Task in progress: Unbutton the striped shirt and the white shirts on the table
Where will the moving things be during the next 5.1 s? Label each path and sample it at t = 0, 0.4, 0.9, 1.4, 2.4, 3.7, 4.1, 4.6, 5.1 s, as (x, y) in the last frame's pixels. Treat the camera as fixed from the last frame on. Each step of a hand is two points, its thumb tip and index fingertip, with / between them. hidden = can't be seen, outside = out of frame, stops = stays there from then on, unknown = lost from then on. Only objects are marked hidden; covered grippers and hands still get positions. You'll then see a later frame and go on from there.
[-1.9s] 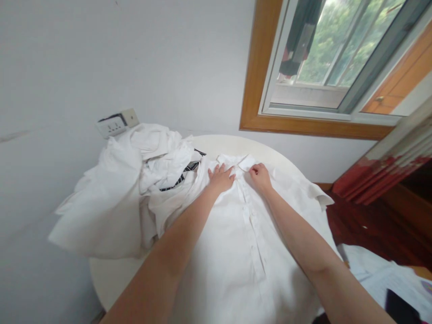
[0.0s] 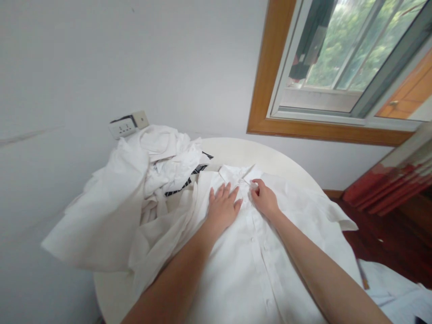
left hand: (240, 201)/(239, 189) (240, 197)/(242, 183) (237, 180)/(241, 175) (236, 172)/(237, 172) (240, 183)/(240, 180) (240, 179)/(244, 177) stops
right hand: (253, 190)/(252, 182) (252, 181)/(250, 174) (249, 180)/(243, 177) (251, 177)/(246, 174) (247, 179)/(245, 176) (251, 172)/(249, 175) (249, 177)/(247, 179) (249, 176)/(248, 181) (249, 172)/(247, 176)

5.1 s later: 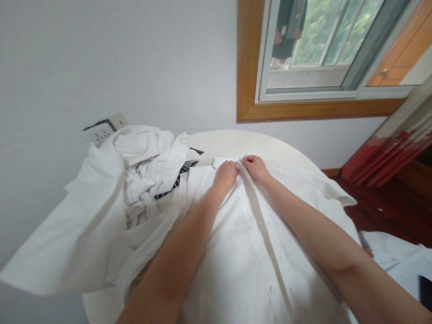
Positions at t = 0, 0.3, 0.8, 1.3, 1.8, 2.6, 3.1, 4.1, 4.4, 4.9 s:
right hand: (242, 162)/(241, 165) (241, 165)/(240, 169) (240, 165)/(238, 169) (239, 169)/(239, 172) stops

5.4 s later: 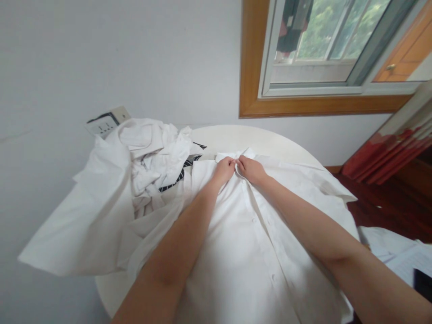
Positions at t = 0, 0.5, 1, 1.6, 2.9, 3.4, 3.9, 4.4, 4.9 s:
white button-up shirt: (261, 236) (262, 236) (262, 235) (260, 236) (260, 231) (259, 231) (259, 220) (262, 224) (261, 219)
left hand: (233, 161)/(236, 164) (235, 162)/(236, 165) (236, 164)/(236, 165) (235, 167)/(236, 163) (235, 166)/(236, 159) (217, 157)/(209, 158) (207, 147)/(206, 147) (209, 156)/(208, 156) (210, 154)/(208, 154)
right hand: (238, 162)/(239, 164) (238, 161)/(242, 168) (238, 160)/(243, 168) (242, 158)/(242, 162) (240, 167)/(240, 164) (263, 152)/(266, 156) (271, 141)/(272, 139) (272, 148)/(273, 155) (276, 134)/(279, 139)

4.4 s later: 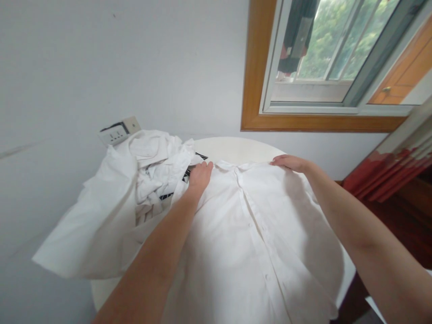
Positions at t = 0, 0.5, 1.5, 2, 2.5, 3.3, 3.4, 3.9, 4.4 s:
left hand: (210, 167)/(209, 167) (210, 166)/(208, 166) (231, 184)/(228, 174) (231, 182)/(229, 173) (234, 190)/(232, 180) (227, 177)/(231, 172) (227, 177)/(232, 173) (230, 179)/(236, 174) (235, 173)/(235, 174)
right hand: (269, 163)/(270, 169) (274, 150)/(276, 155) (245, 179)/(248, 166) (243, 175)/(242, 167) (245, 193)/(245, 182) (243, 173)/(242, 172) (240, 176)/(241, 173) (242, 178)/(242, 179) (240, 174)/(239, 177)

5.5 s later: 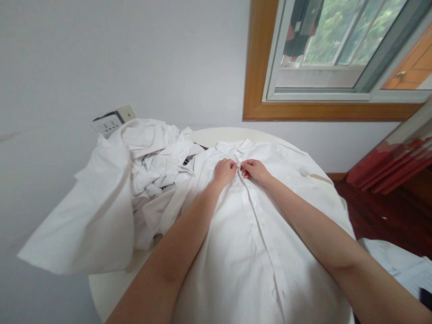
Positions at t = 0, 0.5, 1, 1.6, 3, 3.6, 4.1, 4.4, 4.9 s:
left hand: (236, 164)/(235, 167) (235, 164)/(235, 167) (238, 162)/(236, 169) (234, 162)/(234, 167) (236, 164)/(234, 166) (235, 166)/(234, 166) (232, 168)/(234, 160) (234, 167)/(234, 164) (232, 165)/(234, 157)
right hand: (241, 166)/(241, 168) (240, 168)/(239, 166) (239, 165)/(239, 169) (240, 165)/(239, 168) (241, 162)/(241, 167) (240, 163)/(240, 166) (247, 174)/(246, 165) (250, 177)/(249, 167) (239, 167)/(239, 157)

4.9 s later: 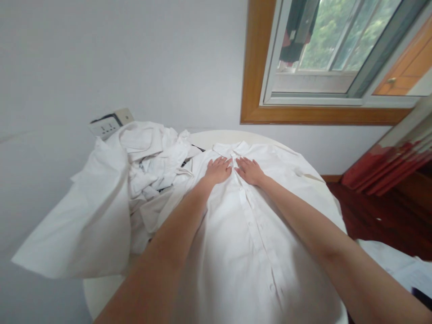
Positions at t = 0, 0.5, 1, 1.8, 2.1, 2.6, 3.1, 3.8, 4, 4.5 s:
white button-up shirt: (257, 227) (256, 230) (251, 234) stops
left hand: (230, 168)/(231, 160) (231, 172)/(230, 165) (230, 180)/(229, 170) (233, 186)/(236, 179) (233, 184)/(235, 184) (237, 189)/(237, 188) (235, 187)/(238, 189) (237, 189)/(236, 188) stops
right hand: (237, 170)/(237, 160) (245, 161)/(240, 154) (243, 182)/(242, 172) (246, 177)/(243, 170) (241, 184)/(242, 180) (247, 189)/(246, 189) (239, 188)/(242, 190) stops

